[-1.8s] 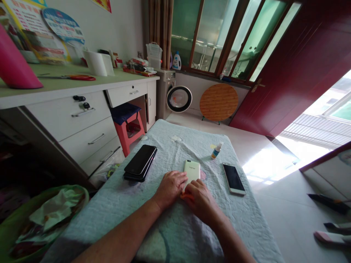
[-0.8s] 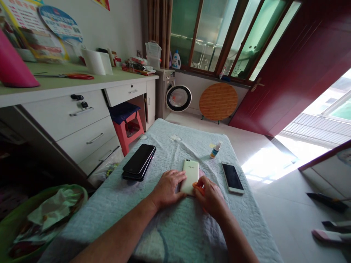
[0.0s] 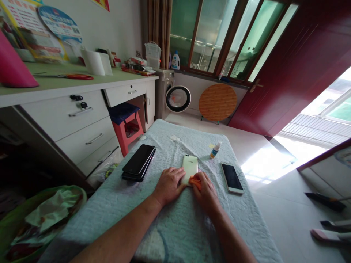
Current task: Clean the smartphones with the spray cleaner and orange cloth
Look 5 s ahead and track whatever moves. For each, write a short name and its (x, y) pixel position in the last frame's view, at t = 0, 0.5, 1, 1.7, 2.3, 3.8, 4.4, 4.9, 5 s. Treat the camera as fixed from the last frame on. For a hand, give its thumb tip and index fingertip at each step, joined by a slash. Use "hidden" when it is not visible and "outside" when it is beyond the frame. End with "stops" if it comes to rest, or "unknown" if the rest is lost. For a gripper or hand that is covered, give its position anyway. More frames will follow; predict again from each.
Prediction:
orange cloth: (195, 183) (196, 184) (195, 186) (189, 185) (194, 185) (188, 185) (196, 184) (186, 184) (186, 184)
left hand: (186, 185)/(187, 174) (186, 183)/(187, 172) (183, 182)/(187, 172) (183, 178)/(187, 172) stops
right hand: (196, 185)/(194, 182) (196, 185)/(192, 183) (198, 189)/(193, 188) (190, 183)/(186, 186) (196, 186)/(192, 185) (188, 182)/(185, 184) (199, 186)/(194, 185) (185, 181)/(183, 182) (186, 181)/(183, 182)

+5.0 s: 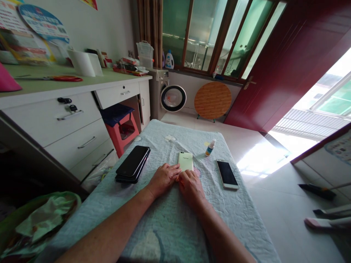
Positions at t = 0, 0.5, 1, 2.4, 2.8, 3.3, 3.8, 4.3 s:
orange cloth: (182, 183) (196, 182) (192, 178) (196, 177) (194, 187) (195, 180) stops
right hand: (181, 180)/(179, 181) (199, 184)/(195, 182) (190, 177)/(188, 178) (195, 175)/(193, 181) (193, 185)/(190, 189) (194, 178)/(192, 181) (192, 179)/(191, 181) (193, 176)/(192, 178)

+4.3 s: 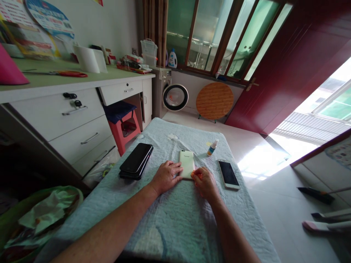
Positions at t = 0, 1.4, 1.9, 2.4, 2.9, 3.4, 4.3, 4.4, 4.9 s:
orange cloth: (196, 176) (199, 185) (198, 184) (197, 178) (198, 176) (198, 177) (199, 182) stops

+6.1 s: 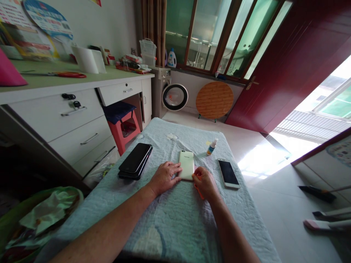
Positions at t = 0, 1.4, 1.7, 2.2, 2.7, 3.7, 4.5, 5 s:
orange cloth: (197, 183) (197, 182) (198, 181) (191, 179) (195, 174) (196, 183) (195, 182) (205, 174)
left hand: (180, 179)/(184, 170) (180, 179)/(183, 170) (180, 179)/(184, 170) (181, 180)/(183, 170) (181, 179)/(184, 170) (178, 175)/(178, 168) (180, 170)/(177, 162) (180, 170)/(176, 168)
right hand: (195, 176)/(195, 177) (196, 177)/(195, 177) (197, 176)/(196, 177) (190, 178)/(187, 180) (194, 171)/(192, 174) (193, 176)/(193, 178) (193, 175)/(191, 176) (203, 173)/(202, 175)

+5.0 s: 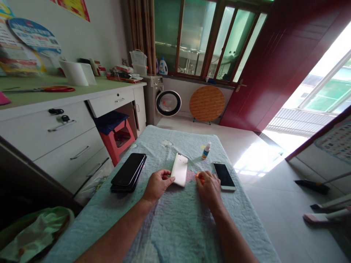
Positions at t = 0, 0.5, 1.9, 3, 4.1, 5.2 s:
white-backed smartphone: (179, 170) (181, 169) (181, 177) (195, 173) (224, 175) (223, 175)
orange cloth: (200, 179) (205, 185) stops
left hand: (175, 178)/(172, 175) (175, 177)/(174, 175) (171, 182)/(174, 179) (166, 178)/(170, 169) stops
right hand: (199, 178)/(198, 180) (184, 181)/(183, 173) (180, 186)/(187, 176) (196, 183)/(201, 168) (219, 179)/(230, 171) (220, 180)/(230, 173)

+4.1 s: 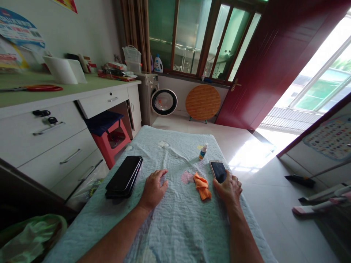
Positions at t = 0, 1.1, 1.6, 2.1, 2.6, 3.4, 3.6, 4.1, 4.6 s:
orange cloth: (202, 186) (202, 186) (200, 184) (197, 180) stops
left hand: (165, 181)/(168, 172) (165, 181)/(168, 173) (162, 177)/(167, 170) (133, 172)/(125, 160) (131, 177)/(121, 168) (133, 175)/(118, 163) (134, 174)/(119, 163) (137, 179)/(122, 164) (136, 175)/(123, 166)
right hand: (216, 179)/(226, 171) (216, 180)/(226, 172) (200, 180)/(202, 176) (198, 184)/(196, 181) stops

